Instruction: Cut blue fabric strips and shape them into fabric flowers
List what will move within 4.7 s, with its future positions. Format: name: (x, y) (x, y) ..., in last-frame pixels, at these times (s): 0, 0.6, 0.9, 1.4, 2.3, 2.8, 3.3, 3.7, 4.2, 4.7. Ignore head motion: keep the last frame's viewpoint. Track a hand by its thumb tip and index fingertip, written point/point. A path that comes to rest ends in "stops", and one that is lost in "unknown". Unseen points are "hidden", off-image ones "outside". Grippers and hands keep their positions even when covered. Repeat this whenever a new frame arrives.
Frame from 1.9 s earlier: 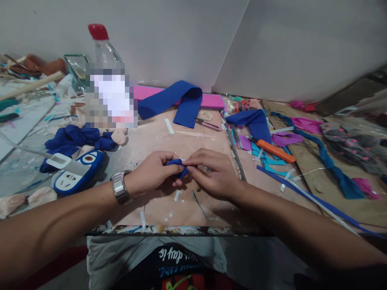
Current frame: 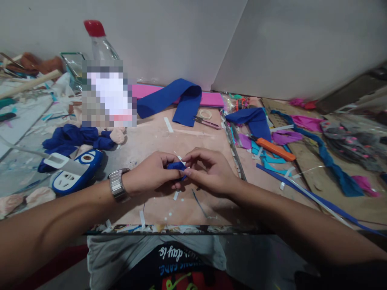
blue fabric flower bud: (177, 167) (177, 168) (177, 167) (177, 166) (176, 164) (176, 161) (180, 167) (182, 170) (187, 169) (185, 168)
left hand: (193, 176)/(183, 177) (193, 175)/(189, 179) (191, 174)/(187, 175) (189, 172)/(186, 173) (189, 167)/(185, 170) (188, 162)/(186, 166) (186, 166)/(183, 169) (191, 168)/(187, 174) (188, 166)/(188, 171) (185, 161)/(185, 169)
right hand: (184, 169)/(182, 163) (183, 166)/(184, 167) (187, 167)/(180, 166) (193, 167)/(177, 166) (185, 163)/(182, 161) (186, 164)/(182, 160) (186, 165)/(181, 158) (185, 166)/(183, 157) (187, 162)/(189, 161) (186, 162)/(186, 161)

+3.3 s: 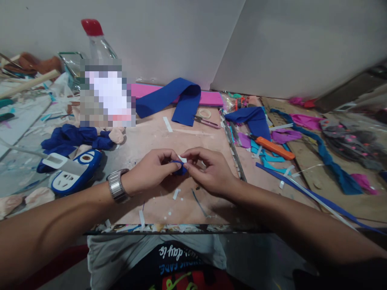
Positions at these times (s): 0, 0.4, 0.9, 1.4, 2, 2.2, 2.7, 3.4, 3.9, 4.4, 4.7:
blue fabric flower bud: (180, 167) (182, 169) (186, 168) (184, 167) (185, 169) (185, 169) (185, 169) (181, 172) (180, 170) (176, 159) (177, 159)
left hand: (186, 165)/(182, 168) (190, 168)/(186, 173) (187, 165)/(187, 171) (184, 161)/(184, 168) (182, 160)/(182, 170) (183, 158)/(179, 172) (184, 159)/(182, 170) (184, 161)/(182, 172) (187, 159)/(186, 166) (190, 164)/(186, 157) (189, 165)/(184, 157)
right hand: (185, 164)/(181, 157) (184, 165)/(182, 156) (186, 161)/(188, 161) (185, 162)/(186, 161) (185, 165)/(184, 163) (188, 164)/(182, 162) (193, 163)/(181, 161) (183, 167)/(183, 162) (184, 162)/(184, 161) (188, 161)/(188, 162) (191, 163)/(189, 165)

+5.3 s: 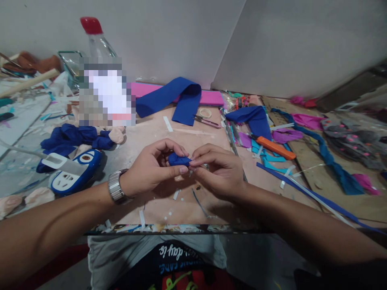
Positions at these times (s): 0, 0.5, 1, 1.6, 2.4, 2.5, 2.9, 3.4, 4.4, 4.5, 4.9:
blue fabric flower bud: (178, 160) (178, 160) (177, 160) (176, 160) (177, 157) (176, 157) (179, 156) (187, 160) (193, 158) stops
left hand: (192, 171)/(182, 157) (191, 171)/(185, 156) (188, 167)/(183, 157) (189, 167)/(184, 157) (188, 167)/(183, 148) (186, 167)/(182, 148) (186, 163)/(180, 145) (181, 162)/(184, 155) (184, 161)/(182, 158) stops
right hand: (191, 168)/(190, 167) (190, 170)/(190, 167) (187, 167)/(186, 160) (188, 166)/(187, 163) (188, 164)/(189, 160) (187, 163)/(188, 160) (186, 162)/(188, 160) (180, 174)/(185, 150) (186, 165)/(188, 154) (186, 164)/(187, 153) (188, 162)/(188, 154)

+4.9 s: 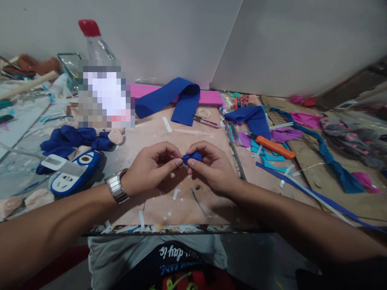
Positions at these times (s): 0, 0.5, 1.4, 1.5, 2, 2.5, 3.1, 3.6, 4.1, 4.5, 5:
left hand: (183, 161)/(182, 160) (182, 163)/(180, 162) (179, 161)/(180, 159) (179, 161)/(179, 160) (179, 159)/(179, 159) (179, 162)/(177, 160) (178, 160)/(177, 159) (182, 161)/(177, 175) (182, 165)/(183, 172) (183, 164)/(183, 169) (183, 162)/(184, 168)
right hand: (187, 162)/(187, 154) (185, 163)/(189, 159) (186, 161)/(189, 157) (186, 161)/(190, 157) (186, 159)/(190, 156) (186, 160)/(190, 157) (186, 160)/(190, 157) (186, 165)/(187, 162) (186, 163)/(185, 155) (185, 163)/(188, 160) (187, 164)/(188, 153)

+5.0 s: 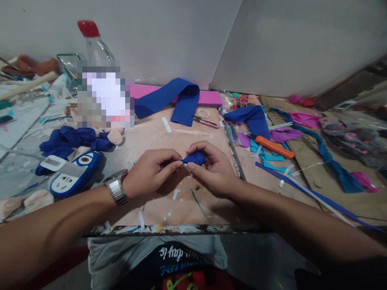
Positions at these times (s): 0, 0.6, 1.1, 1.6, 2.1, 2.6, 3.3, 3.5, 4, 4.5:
blue fabric flower bud: (195, 159) (193, 159) (194, 153) (136, 131) (62, 136) hidden hidden hidden hidden hidden
wide blue fabric strip: (175, 89) (175, 89) (175, 89) (175, 89) (175, 89) (175, 89) (175, 84) (191, 42) (178, 147) (171, 138)
left hand: (182, 163)/(183, 168) (181, 161)/(182, 165) (180, 165)/(180, 168) (182, 174)/(178, 178) (179, 173)/(175, 176) (182, 173)/(175, 177) (179, 159)/(170, 166) (177, 154)/(172, 161) (165, 128)/(167, 128) (156, 129)/(160, 126)
right hand: (187, 164)/(188, 153) (183, 163)/(182, 155) (185, 157)/(186, 149) (136, 139)/(125, 127) (67, 154)/(68, 136) (109, 84)/(121, 83) (191, 66)/(186, 64) (212, 15)/(207, 8) (195, 149)/(178, 147) (211, 127)/(206, 119)

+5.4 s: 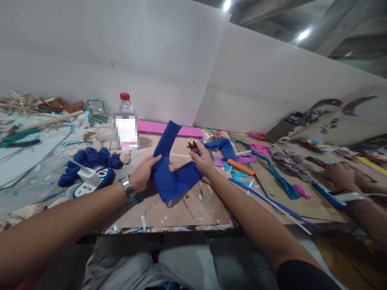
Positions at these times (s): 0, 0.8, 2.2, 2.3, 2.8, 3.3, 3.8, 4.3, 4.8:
wide blue fabric strip: (170, 180) (170, 188) (172, 187) (172, 187) (172, 188) (173, 193) (173, 193) (173, 195) (174, 196)
left hand: (164, 154)/(170, 161) (165, 152)/(169, 158) (165, 152)/(169, 155) (165, 152)/(169, 155) (165, 153)/(169, 156) (170, 157)/(171, 158) (171, 158)/(172, 161) (173, 160)/(173, 164) (175, 163)/(174, 164)

